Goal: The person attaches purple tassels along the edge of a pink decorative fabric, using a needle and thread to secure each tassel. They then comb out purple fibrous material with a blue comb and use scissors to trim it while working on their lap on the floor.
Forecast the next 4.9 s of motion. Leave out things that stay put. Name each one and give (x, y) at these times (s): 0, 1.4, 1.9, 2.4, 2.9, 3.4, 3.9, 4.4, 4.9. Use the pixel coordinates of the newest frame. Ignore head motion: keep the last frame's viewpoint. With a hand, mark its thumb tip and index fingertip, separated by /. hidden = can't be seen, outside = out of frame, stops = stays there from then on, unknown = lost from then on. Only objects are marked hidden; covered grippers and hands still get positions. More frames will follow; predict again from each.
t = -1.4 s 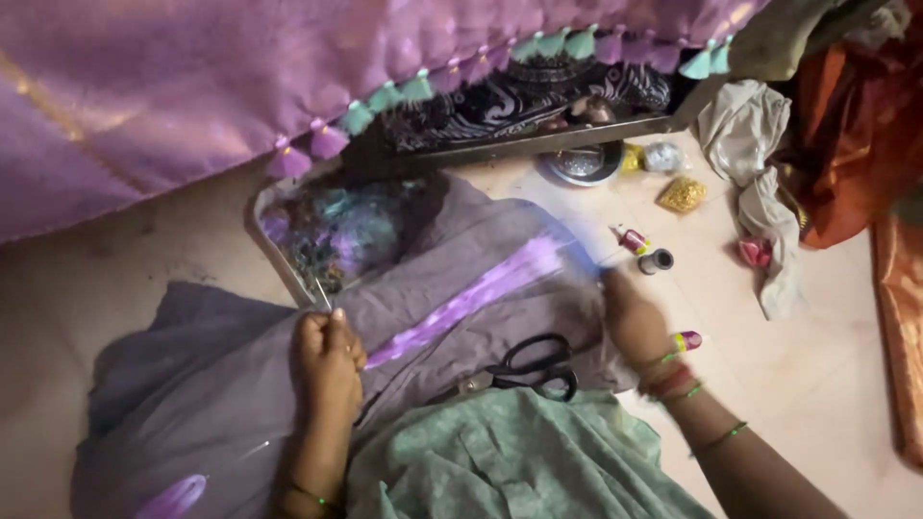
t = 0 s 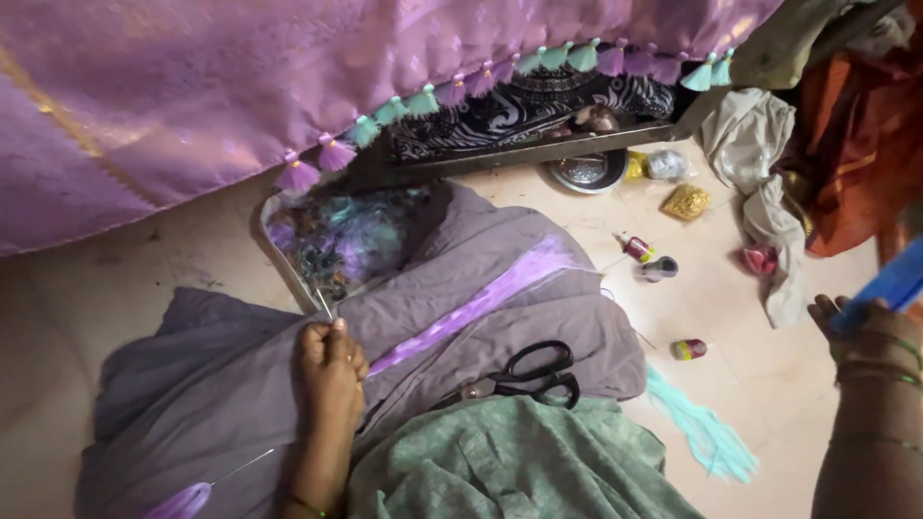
long purple thread bundle with needle: (467, 308) (462, 316) (461, 316) (466, 318) (459, 321) (465, 322) (449, 329) (385, 370) (439, 336)
blue comb: (887, 285) (744, 265) (635, 250) (645, 253) (604, 261) (627, 310) stops
left hand: (341, 323)/(337, 333) (339, 328)/(336, 343) (337, 333)/(334, 349) (333, 334)/(332, 348) (336, 333)/(335, 347) (338, 333)/(338, 345) (297, 348)/(301, 361) (163, 393)/(175, 407) (284, 337)/(286, 346)
right hand: (876, 287)/(837, 278) (706, 264)/(714, 241) (641, 272)/(635, 237) (654, 282)/(639, 237) (626, 297)/(608, 256) (628, 299)/(622, 289) (408, 390)/(392, 358) (514, 320)/(509, 323) (567, 291)/(558, 277)

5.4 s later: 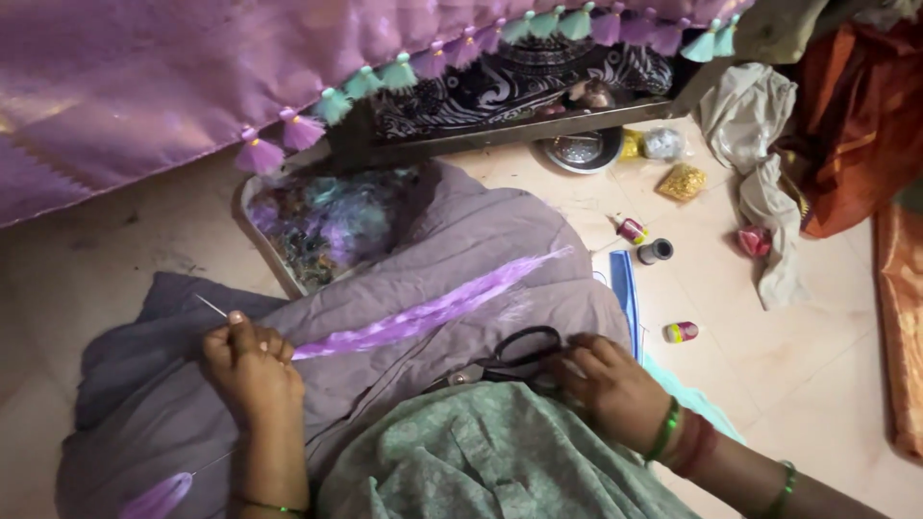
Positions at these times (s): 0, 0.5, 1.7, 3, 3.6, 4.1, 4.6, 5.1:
long purple thread bundle with needle: (421, 317) (419, 319) (413, 323) (89, 415) (655, 125) (503, 271) (479, 280) (469, 286)
blue comb: (626, 300) (626, 300) (626, 300) (626, 300) (653, 281) (698, 179) (569, 216) (552, 219)
black-handled scissors: (490, 371) (584, 348) (583, 331) (495, 368) stops
left hand: (239, 313)/(242, 324) (243, 315)/(246, 328) (242, 323)/(243, 334) (61, 353)/(39, 341) (643, 7)/(659, 17) (371, 293)/(391, 293) (360, 320)/(377, 328) (362, 342)/(378, 347)
right hand: (571, 399)/(543, 368) (620, 377)/(610, 352) (588, 380)/(608, 366) (620, 216)/(635, 195) (624, 331)/(640, 308) (638, 287)/(643, 274) (583, 292)/(568, 270) (577, 290)/(567, 277)

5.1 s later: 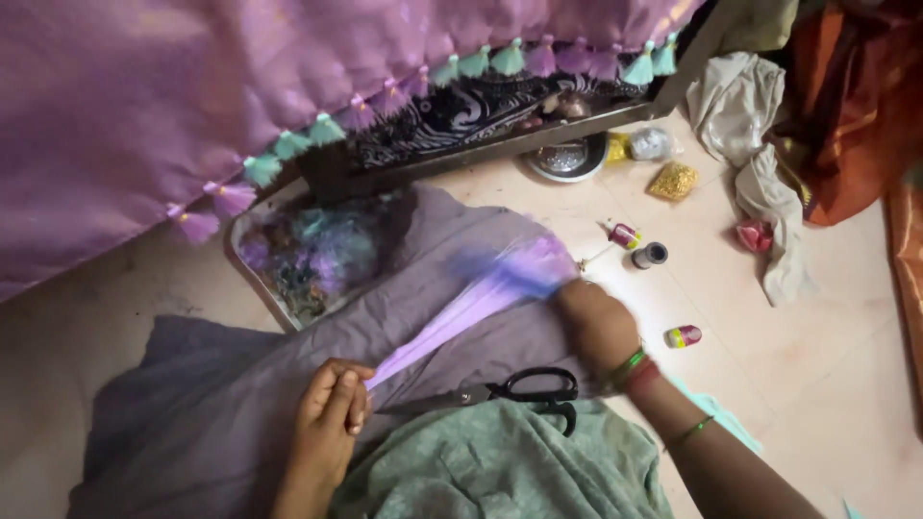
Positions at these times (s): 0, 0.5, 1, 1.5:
blue comb: (513, 275) (631, 235) (600, 237) (598, 231)
left hand: (355, 375)/(372, 379) (315, 380)/(331, 382) (359, 382)/(376, 386) (317, 395)/(334, 395)
right hand: (572, 311)/(561, 297) (627, 277)/(629, 260) (601, 286)/(609, 261) (614, 273)/(618, 273)

